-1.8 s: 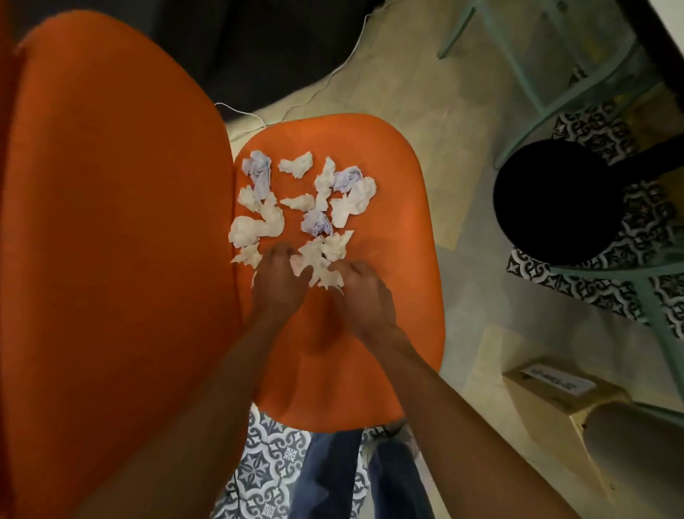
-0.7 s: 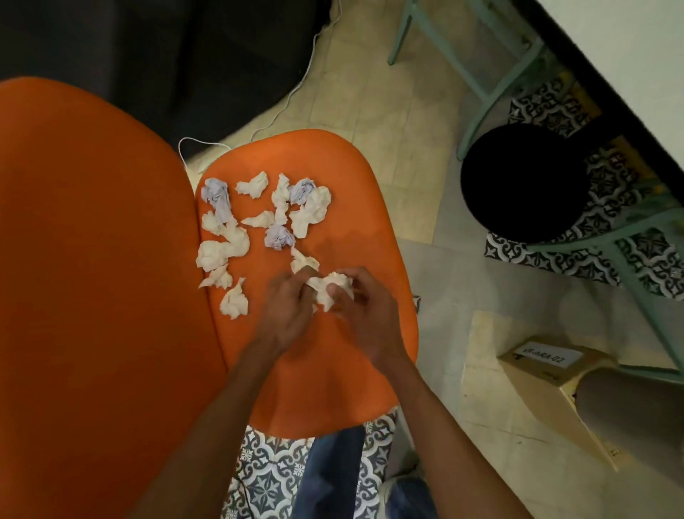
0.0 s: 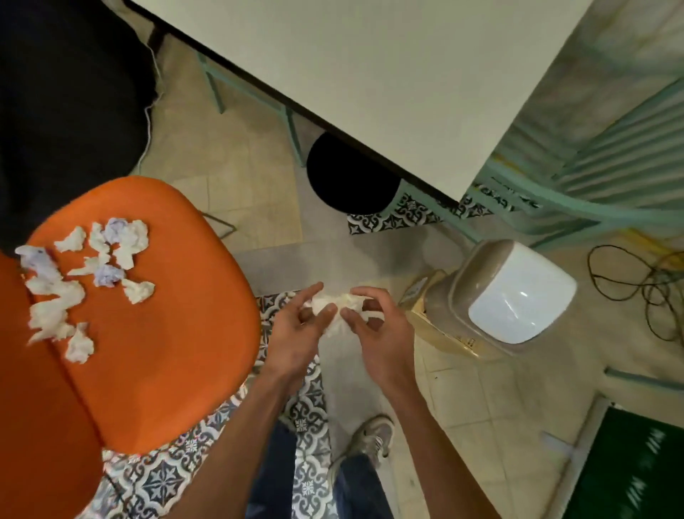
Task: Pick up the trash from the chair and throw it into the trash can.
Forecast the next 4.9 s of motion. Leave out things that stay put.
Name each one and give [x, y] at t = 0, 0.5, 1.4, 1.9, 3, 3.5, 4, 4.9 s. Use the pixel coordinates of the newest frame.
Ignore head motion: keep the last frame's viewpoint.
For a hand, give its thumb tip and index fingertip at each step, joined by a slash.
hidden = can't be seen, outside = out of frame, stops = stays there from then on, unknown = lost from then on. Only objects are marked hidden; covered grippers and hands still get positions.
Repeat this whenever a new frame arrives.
crumpled white tissue wad: [337, 308] [494, 341] [496, 308] hidden hidden hidden hidden hidden
small crumpled white tissue: [137, 290] [137, 290] [137, 290] [137, 290] [137, 290] [137, 290] [137, 290] [152, 301]
white trash can swing lid: [520, 294] [520, 294] [531, 276] [530, 274] [515, 295] stops
left hand: [333, 307]/[326, 289] [487, 335]/[479, 331] [483, 303]/[467, 265] [482, 305]/[469, 262] [438, 301]/[436, 282] [229, 291]/[237, 284] [75, 277]/[80, 272] [107, 277]/[106, 266]
right hand: [343, 309]/[354, 293] [503, 336]/[505, 325] [495, 321]/[498, 290] [486, 296]/[491, 283] [478, 320]/[479, 309] [307, 300]/[313, 286] [126, 291]/[134, 282] [138, 306]/[136, 300]

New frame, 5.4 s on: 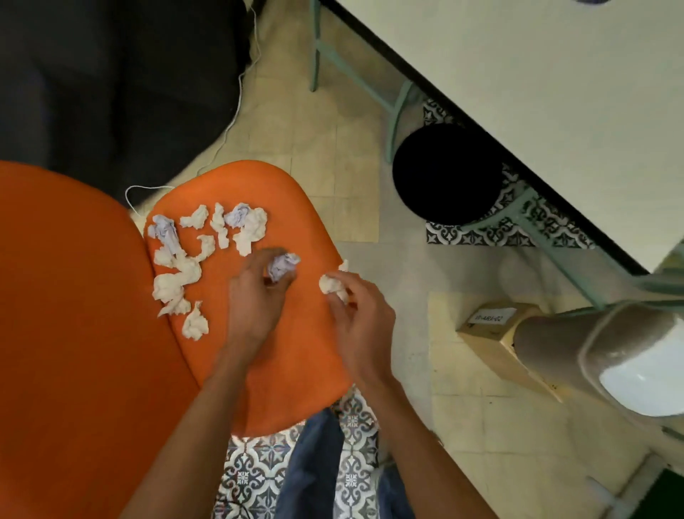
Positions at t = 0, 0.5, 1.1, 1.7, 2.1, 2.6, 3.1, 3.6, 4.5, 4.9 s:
small crumpled white tissue: [335, 284] [554, 358] outside [621, 383] hidden hidden hidden hidden hidden hidden
lavender paper ball: [282, 265] [522, 352] [674, 414] [661, 405] [676, 392] [683, 399] [655, 379] hidden hidden hidden
white trash can swing lid: [647, 380] [647, 380] [647, 380] outside outside outside outside [674, 369] stops
left hand: [294, 271]/[287, 251] [531, 363]/[525, 330] [676, 427]/[673, 395] [661, 417]/[667, 391] [679, 404]/[669, 376] [652, 373]/[641, 336] [634, 372]/[632, 343] [569, 372]/[570, 353] [227, 229]/[230, 224] [234, 222]/[243, 199]
right hand: [333, 292]/[331, 272] [587, 389]/[605, 363] outside [649, 424]/[665, 391] outside [679, 402]/outside [648, 384]/[664, 364] [634, 402]/[640, 381] [285, 250]/[284, 239] [251, 233]/[248, 208]

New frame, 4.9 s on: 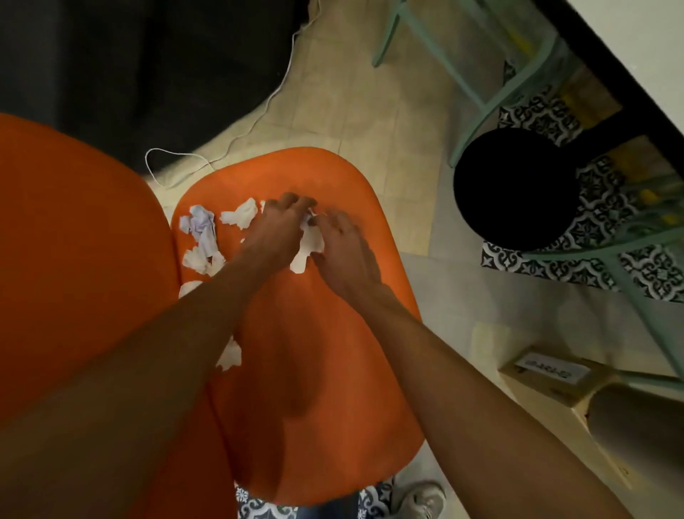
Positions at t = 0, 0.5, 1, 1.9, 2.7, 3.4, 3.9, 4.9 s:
lavender paper ball: [309, 217] [299, 230] [338, 266] outside outside outside outside outside
large crumpled white tissue: [308, 245] [307, 276] [399, 311] outside outside outside hidden hidden
left hand: [293, 230]/[308, 201] [305, 239]/[303, 213] [358, 279]/[344, 249] outside outside outside outside outside
right hand: [316, 249]/[315, 216] [322, 279]/[311, 265] [408, 313]/[398, 291] outside outside outside outside outside

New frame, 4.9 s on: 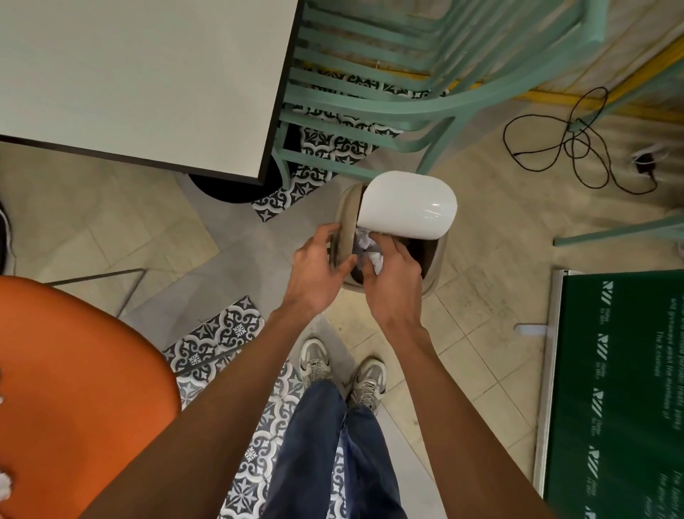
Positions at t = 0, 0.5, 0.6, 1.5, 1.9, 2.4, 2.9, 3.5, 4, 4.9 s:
twisted white tissue: outside outside outside outside outside [15, 386] outside [82, 347] [330, 330] hidden
small crumpled white tissue: outside outside outside outside outside outside outside [26, 379] [254, 337] [359, 274]
white trash can swing lid: [407, 204] [400, 231] [400, 231] [400, 231] [400, 231] [400, 231] [400, 231] [400, 231] [400, 231] [402, 207]
left hand: [353, 257]/[339, 225] [306, 283]/[296, 250] [278, 291]/[266, 261] outside outside outside outside [20, 392]/outside [256, 351]/[249, 335] [370, 280]/[367, 261]
right hand: [367, 257]/[372, 230] [361, 280]/[362, 251] [343, 285]/[344, 257] outside outside outside outside [46, 366]/[15, 359] [330, 348]/[316, 339] [419, 276]/[403, 262]

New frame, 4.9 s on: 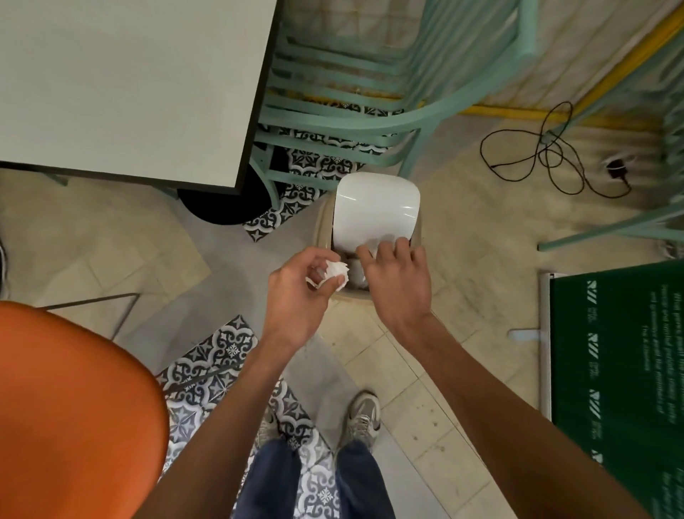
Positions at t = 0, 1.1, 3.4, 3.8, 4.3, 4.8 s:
small crumpled white tissue: [335, 274] [344, 257] hidden hidden hidden hidden
narrow crumpled white tissue: hidden hidden outside outside outside [160, 356]
crumpled white tissue: hidden hidden outside [48, 433] [30, 387] [201, 335]
white trash can swing lid: [376, 212] [378, 208] hidden hidden [381, 245] [381, 245]
left hand: [344, 278]/[339, 259] [331, 258]/[319, 233] outside outside outside [146, 360]/[116, 366]
right hand: [394, 274]/[379, 262] [355, 268]/[348, 238] outside [41, 432]/[38, 432] [15, 394]/outside [202, 336]/[194, 331]

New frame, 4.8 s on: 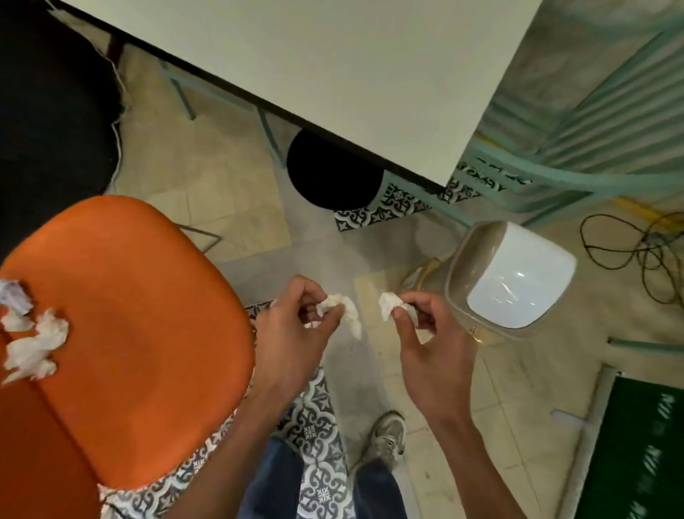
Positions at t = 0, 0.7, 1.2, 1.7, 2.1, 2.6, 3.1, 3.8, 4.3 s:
narrow crumpled white tissue: [343, 310] [480, 295] [486, 292] [510, 293] [502, 298] hidden hidden hidden hidden
crumpled white tissue: [395, 307] [511, 308] hidden hidden hidden hidden hidden hidden hidden
white trash can swing lid: [520, 276] [520, 276] [545, 252] [542, 266] [538, 250] [517, 286] [517, 286] hidden hidden
left hand: [340, 309]/[321, 305] [476, 291]/[468, 284] [484, 287]/[476, 281] [500, 275]/[491, 255] [485, 284]/[477, 252] [359, 296]/[343, 269] [137, 341]/[130, 330] outside [26, 303]/[15, 293]
right hand: [399, 309]/[400, 302] [516, 319]/[516, 309] [509, 289]/[504, 284] [523, 296]/[526, 290] [507, 297]/[509, 282] [436, 294]/[438, 286] [209, 324]/[214, 315] [16, 299]/[16, 284] [42, 308]/[41, 296]

